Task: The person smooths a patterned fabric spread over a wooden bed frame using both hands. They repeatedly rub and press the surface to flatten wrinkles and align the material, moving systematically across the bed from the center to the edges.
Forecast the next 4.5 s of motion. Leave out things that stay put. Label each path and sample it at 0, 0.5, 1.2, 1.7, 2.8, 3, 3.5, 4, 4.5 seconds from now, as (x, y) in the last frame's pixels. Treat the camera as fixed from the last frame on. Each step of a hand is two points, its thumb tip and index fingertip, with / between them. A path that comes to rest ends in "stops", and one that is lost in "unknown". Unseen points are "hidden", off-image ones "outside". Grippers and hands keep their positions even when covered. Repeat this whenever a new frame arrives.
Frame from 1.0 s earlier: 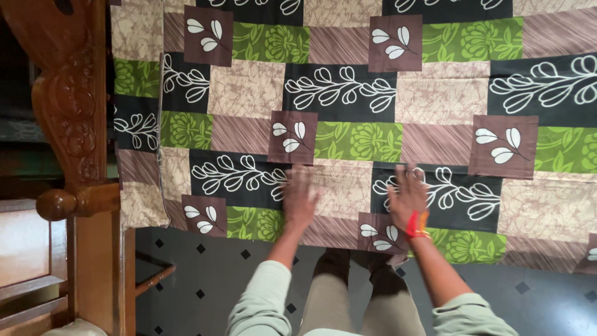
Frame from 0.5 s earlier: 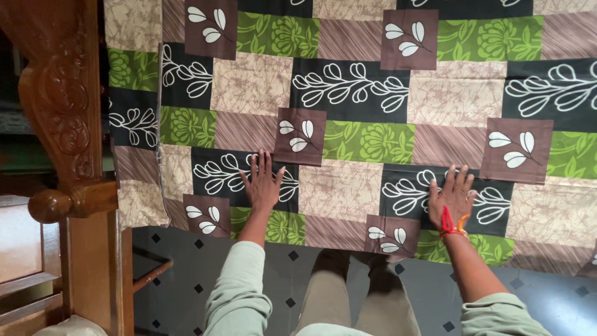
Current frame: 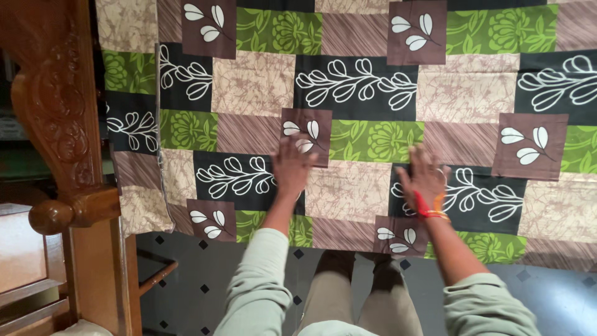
patchwork floral bedsheet: (390, 114) (390, 114) (390, 114) (390, 114) (390, 114) (390, 114) (390, 114) (390, 114) (346, 109)
left hand: (315, 156)/(303, 137) (342, 202)/(341, 178) (335, 236)/(333, 211) (272, 222)/(257, 205) (210, 192)/(181, 184) (205, 204)/(179, 193) (204, 189)/(189, 167) (190, 184)/(172, 172) (146, 188)/(144, 191)
right hand: (399, 171)/(411, 149) (369, 198)/(372, 175) (361, 241)/(359, 218) (400, 242)/(412, 221) (314, 210)/(316, 187) (335, 220)/(348, 200) (308, 208)/(312, 185) (320, 209)/(313, 185) (314, 217)/(318, 195)

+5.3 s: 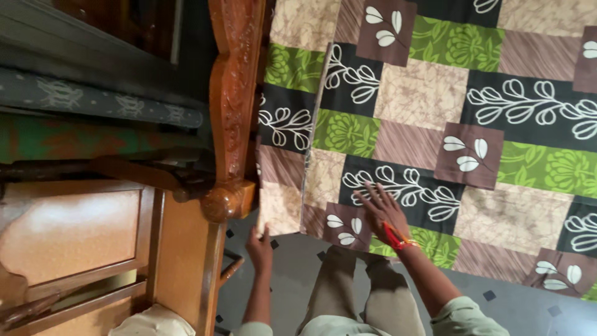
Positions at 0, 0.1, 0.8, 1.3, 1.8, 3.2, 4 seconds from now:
patchwork floral bedsheet: (462, 121) (461, 120) (506, 80) (526, 102) (515, 116) (474, 139) (479, 123)
left hand: (268, 226)/(263, 227) (280, 230)/(274, 224) (354, 167)/(327, 151) (391, 147)/(388, 127) (361, 201)/(336, 180) (329, 244)/(319, 245) (330, 218)/(321, 212)
right hand: (372, 214)/(366, 191) (374, 211)/(369, 189) (359, 206)/(366, 207) (368, 229)/(376, 245) (387, 239)/(384, 244) (382, 225)/(384, 223) (407, 150)/(417, 147)

